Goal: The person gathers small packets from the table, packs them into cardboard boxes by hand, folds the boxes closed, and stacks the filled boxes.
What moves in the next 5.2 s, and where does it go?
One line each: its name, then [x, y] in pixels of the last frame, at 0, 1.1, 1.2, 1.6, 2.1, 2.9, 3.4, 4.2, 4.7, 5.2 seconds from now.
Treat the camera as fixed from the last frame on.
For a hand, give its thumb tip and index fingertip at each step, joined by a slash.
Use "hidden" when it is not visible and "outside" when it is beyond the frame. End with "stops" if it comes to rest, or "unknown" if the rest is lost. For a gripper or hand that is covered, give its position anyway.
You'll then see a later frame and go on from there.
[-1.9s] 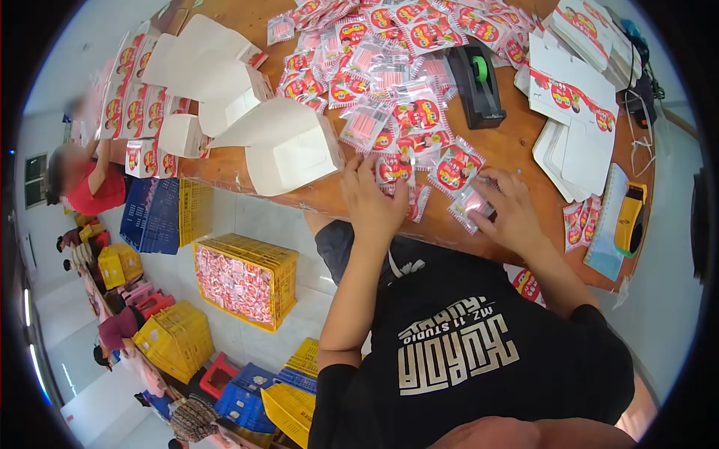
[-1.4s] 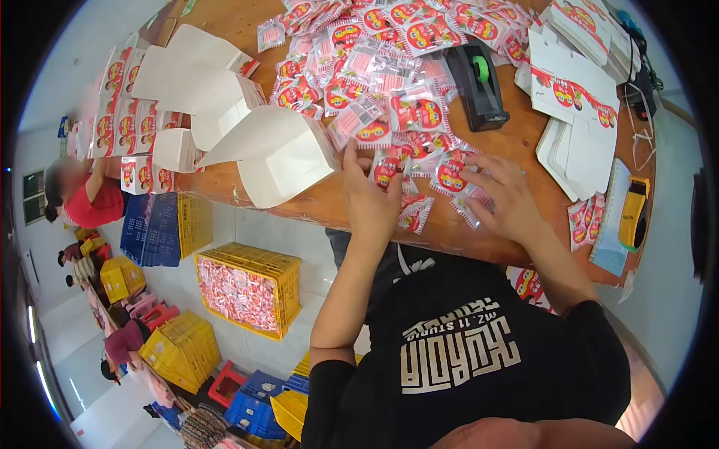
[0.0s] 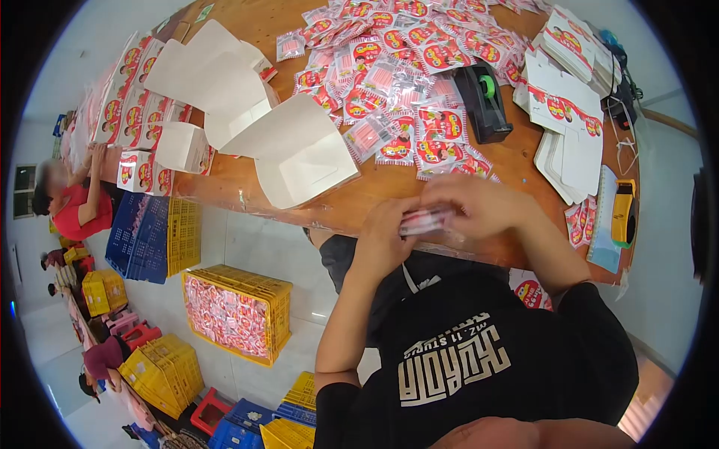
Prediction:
white and red cardboard box: [301, 159] [301, 159] [301, 159] [301, 159] [301, 159] [301, 159] [301, 159] [315, 172] [330, 167] [336, 166]
stack of red snack packets: [425, 222] [417, 217] [420, 215] [428, 221] [430, 226] [433, 222] [415, 216] [358, 164] [332, 184] [341, 187]
left hand: [417, 230]/[413, 199] [411, 233]/[406, 196] [410, 232]/[406, 198] [416, 236]/[419, 209] [425, 241]/[417, 189] [424, 238]/[423, 196] [427, 233]/[386, 181] [360, 218]/[275, 180] [377, 203]/[296, 194] [379, 203]/[296, 196]
right hand: [448, 219]/[425, 197] [472, 182]/[453, 157] [473, 180]/[464, 157] [501, 218]/[495, 198] [437, 215]/[429, 203] [454, 174]/[454, 142] [425, 238]/[412, 192] [362, 205]/[365, 131] [326, 186]/[323, 136] [347, 204]/[349, 170]

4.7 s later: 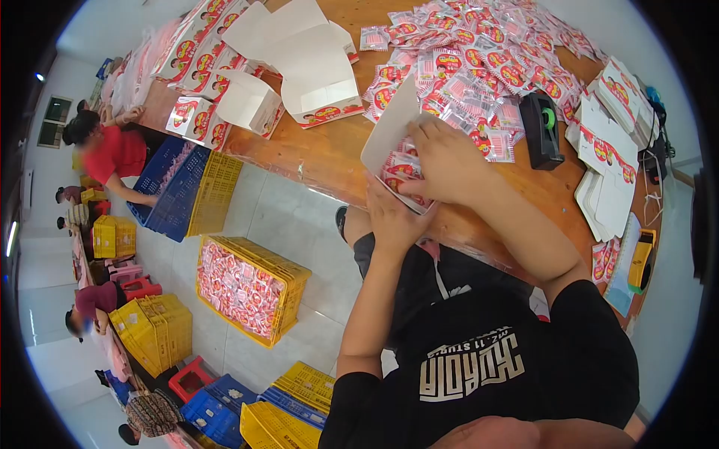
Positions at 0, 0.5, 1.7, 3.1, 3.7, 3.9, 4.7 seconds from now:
white and red cardboard box: [400, 157] [406, 157] [366, 156] stops
stack of red snack packets: [404, 171] [406, 178] [374, 165] stops
left hand: [435, 201]/[366, 172] [436, 202]/[366, 174] [462, 251]/[465, 204] [463, 212]/[454, 195] [466, 209]/[464, 192] [460, 215]/[444, 175] [463, 214]/[462, 195]
right hand: [400, 171]/[410, 123] [411, 194]/[417, 164] [486, 246]/[484, 209] [497, 156]/[468, 107] [487, 173]/[485, 148] [468, 203]/[463, 196] [441, 112]/[453, 97]

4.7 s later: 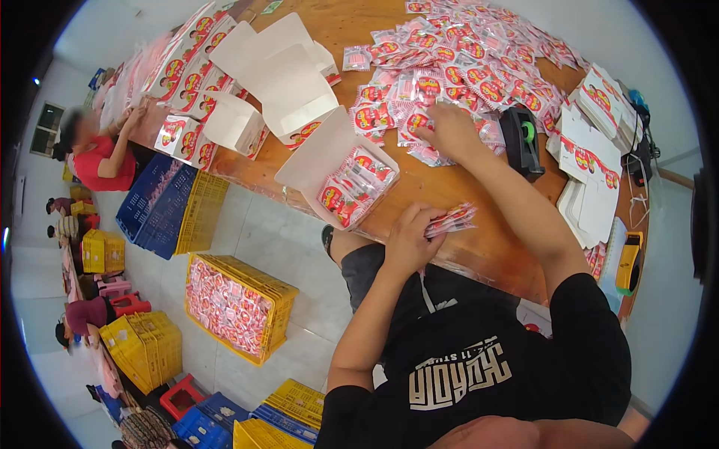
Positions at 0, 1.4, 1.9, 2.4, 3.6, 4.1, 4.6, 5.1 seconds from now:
white and red cardboard box: [348, 176] [348, 176] [348, 176] [348, 176] [348, 176] [348, 176] [344, 175] [358, 163]
stack of red snack packets: [451, 221] [449, 216] [449, 217] [447, 215] [446, 217] [432, 211] [418, 178] [367, 166]
left hand: [444, 231]/[442, 212] [443, 231]/[440, 207] [442, 230]/[438, 207] [447, 230]/[430, 191] [447, 230]/[428, 193] [445, 235]/[408, 180] [369, 221]/[295, 184] [398, 202]/[320, 183]
right hand: [421, 131]/[433, 116] [411, 105]/[421, 94] [460, 155]/[458, 146] [429, 153]/[437, 148] [434, 163]/[432, 141] [447, 226]/[432, 190] [420, 215]/[424, 150] [372, 193]/[378, 145]

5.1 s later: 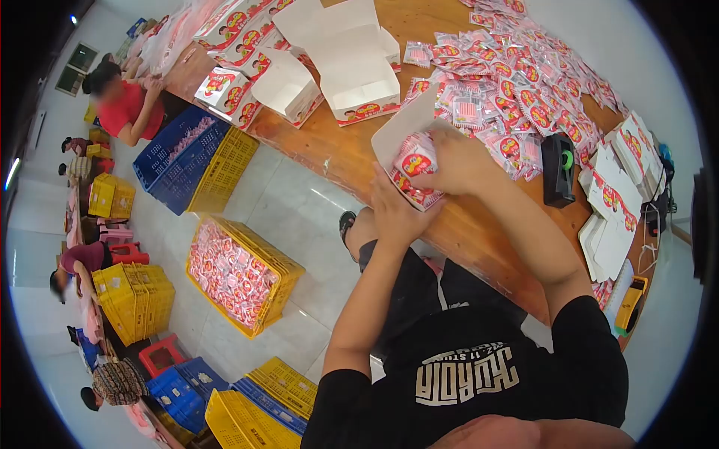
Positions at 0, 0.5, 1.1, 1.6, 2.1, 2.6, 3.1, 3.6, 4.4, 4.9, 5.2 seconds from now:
stack of red snack packets: [417, 157] [415, 169] [412, 172] [415, 170] [411, 165] stops
stack of red snack packets: hidden hidden hidden hidden [492, 181] [498, 205] [493, 203] [488, 211] [488, 211] [494, 222] [489, 218]
left hand: [439, 199]/[371, 163] [438, 197]/[374, 162] [430, 194]/[374, 165] [440, 202]/[376, 168] [415, 206]/[359, 180] [490, 210]/[483, 201] [490, 209]/[477, 192] [486, 215]/[479, 202] [485, 216]/[479, 205] [486, 226]/[483, 215] [484, 223]/[481, 210]
right hand: [420, 183]/[433, 139] [414, 186]/[424, 169] [418, 194]/[420, 149] [423, 187]/[423, 176] [498, 196]/[503, 178] [505, 211]/[504, 204] [496, 220]/[508, 193] [486, 158]/[499, 145] [505, 184]/[507, 180] [488, 180]/[495, 167] [485, 186]/[491, 163]

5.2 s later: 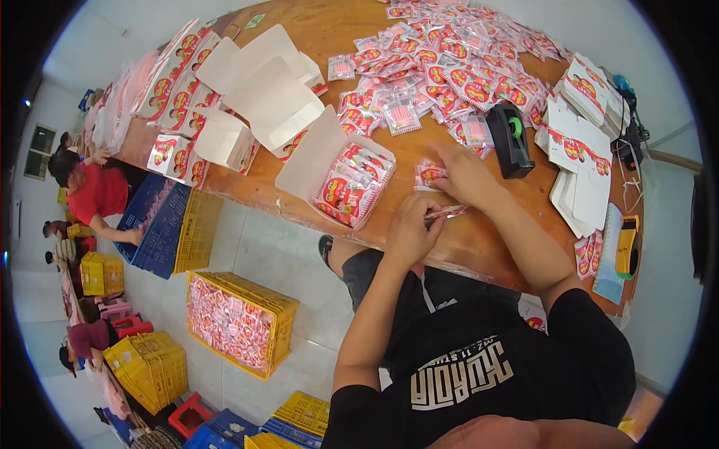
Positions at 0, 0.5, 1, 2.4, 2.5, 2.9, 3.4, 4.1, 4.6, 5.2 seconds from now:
left hand: [443, 218]/[435, 207] [445, 214]/[426, 192] [440, 211]/[434, 197] [441, 213]/[415, 175] [442, 215]/[421, 176] [441, 212]/[425, 181] [442, 216]/[433, 197] [440, 215]/[433, 194] [442, 218]/[416, 171] [443, 215]/[424, 176]
right hand: [435, 181]/[435, 156] [478, 89]/[462, 65] [469, 101]/[457, 76] [459, 192]/[452, 185] [454, 186]/[452, 183] [462, 177]/[458, 180] [469, 95]/[450, 62] [455, 115]/[454, 99] [445, 108]/[450, 105] [442, 80]/[440, 60]

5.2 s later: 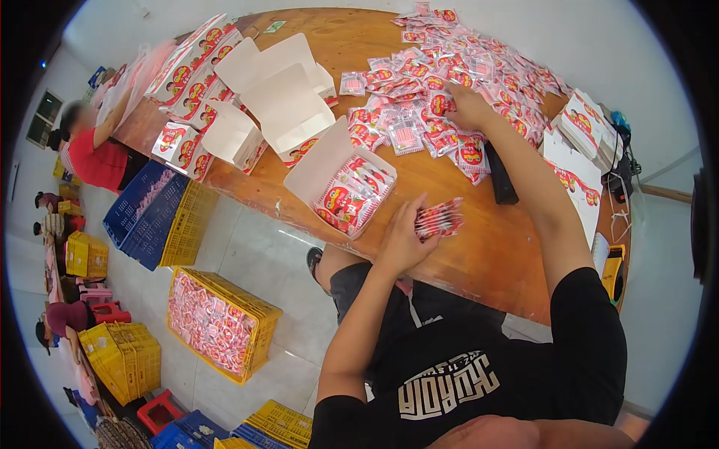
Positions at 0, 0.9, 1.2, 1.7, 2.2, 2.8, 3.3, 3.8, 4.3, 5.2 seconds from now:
white and red cardboard box: [348, 186] [348, 186] [348, 186] [364, 183] [374, 190] [370, 186] [376, 191] stops
stack of red snack packets: [439, 219] [427, 220] [434, 216] [366, 181] [378, 195] [372, 201] [382, 201] [385, 194] stops
left hand: [437, 233]/[423, 193] [438, 238]/[408, 186] [379, 263]/[331, 242] [405, 226]/[338, 202] [405, 225]/[337, 201] [400, 224]/[338, 202] [387, 240]/[332, 203] [397, 241]/[387, 204] [388, 237]/[379, 206] [395, 234]/[370, 201]
right hand: [447, 106]/[447, 87] [438, 239]/[428, 201] [440, 236]/[438, 197] [371, 206]/[382, 154] [381, 214]/[393, 157] [376, 221]/[375, 170] [404, 197]/[410, 191] [412, 186]/[414, 175] [407, 229]/[392, 198] [409, 226]/[405, 175]

